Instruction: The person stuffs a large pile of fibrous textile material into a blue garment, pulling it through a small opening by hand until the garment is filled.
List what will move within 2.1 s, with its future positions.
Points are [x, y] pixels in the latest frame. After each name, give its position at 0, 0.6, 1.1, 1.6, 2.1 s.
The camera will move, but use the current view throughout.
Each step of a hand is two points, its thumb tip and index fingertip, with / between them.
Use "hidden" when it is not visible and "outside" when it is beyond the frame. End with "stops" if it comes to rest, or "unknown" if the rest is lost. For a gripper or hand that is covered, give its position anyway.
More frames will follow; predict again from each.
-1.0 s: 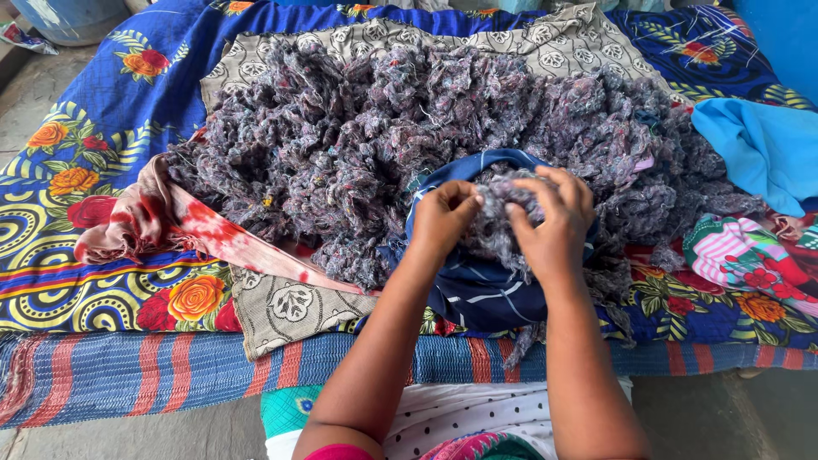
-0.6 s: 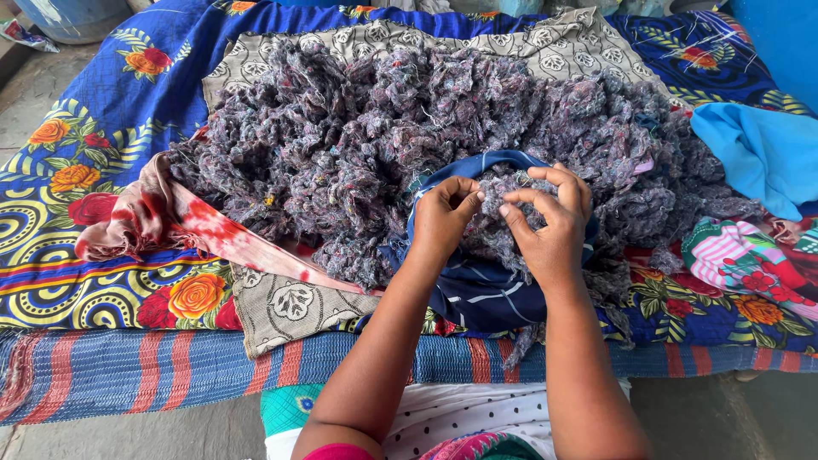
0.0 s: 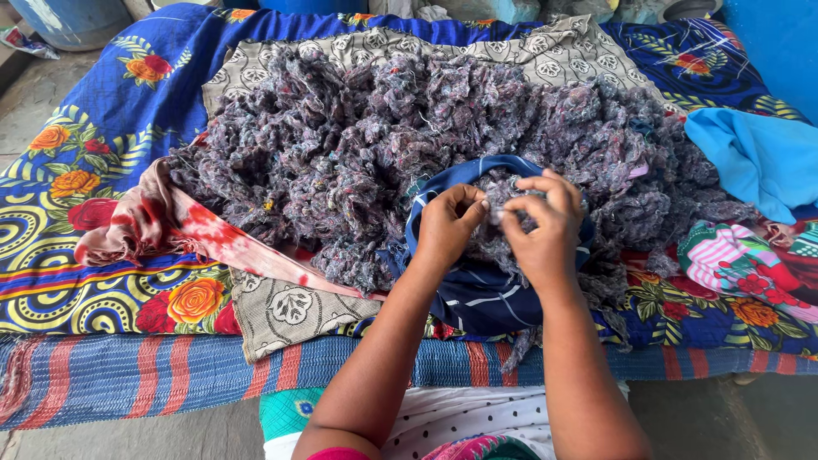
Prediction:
clump of grey-purple textile fibre: [495, 215] [496, 226] [510, 218] [522, 221] [512, 221]
left hand: [485, 204]/[484, 202] [481, 210]/[483, 206] [483, 209]/[492, 197] [452, 205]/[445, 200] [452, 210]/[445, 204]
right hand: [504, 215]/[510, 210] [515, 208]/[511, 199] [484, 237]/[493, 187] [456, 249]/[464, 208] [453, 252]/[446, 229]

